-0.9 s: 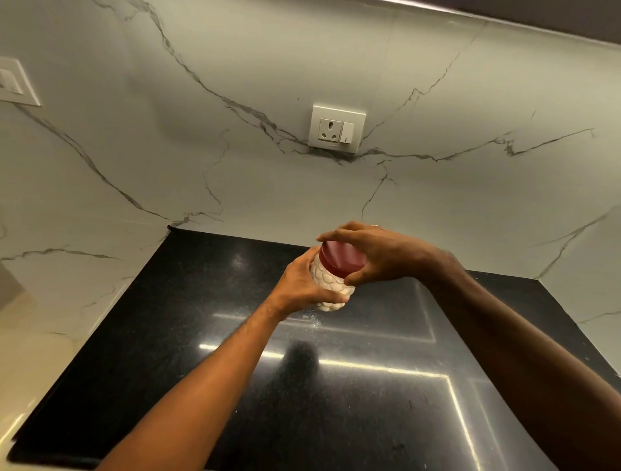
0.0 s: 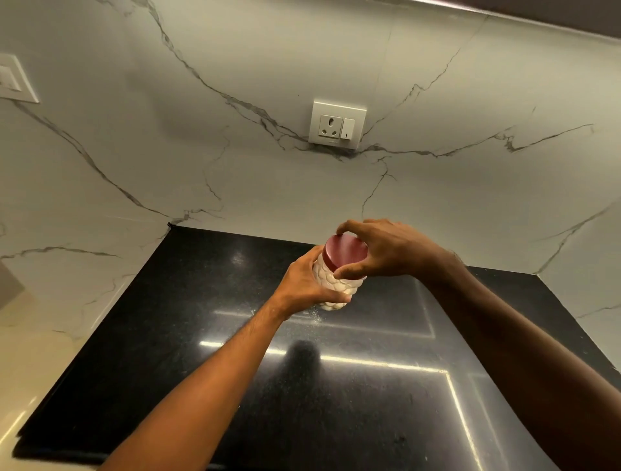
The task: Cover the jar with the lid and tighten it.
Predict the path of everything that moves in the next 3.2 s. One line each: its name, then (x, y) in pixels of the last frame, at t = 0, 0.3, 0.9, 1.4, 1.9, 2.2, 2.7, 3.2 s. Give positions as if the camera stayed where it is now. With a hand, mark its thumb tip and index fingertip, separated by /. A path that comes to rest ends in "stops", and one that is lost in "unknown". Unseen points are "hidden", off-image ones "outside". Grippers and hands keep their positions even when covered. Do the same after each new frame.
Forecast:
clear textured jar: (337, 285) (336, 280) (341, 280) (332, 274) (326, 300) (323, 305) stops
round red lid: (345, 253) (346, 250) (347, 248) (332, 247) (329, 276) (324, 282) stops
left hand: (349, 295)/(335, 250) (351, 292)/(335, 245) (356, 288)/(338, 246) (347, 284)/(324, 243) (328, 307)/(313, 272) (321, 314)/(308, 279) (320, 317)/(309, 283) (319, 331)/(301, 289)
right hand: (336, 274)/(335, 228) (344, 276)/(337, 223) (339, 271)/(341, 222) (331, 281)/(344, 246) (317, 305)/(338, 277) (315, 312)/(336, 283) (313, 313)/(335, 286) (320, 320)/(339, 285)

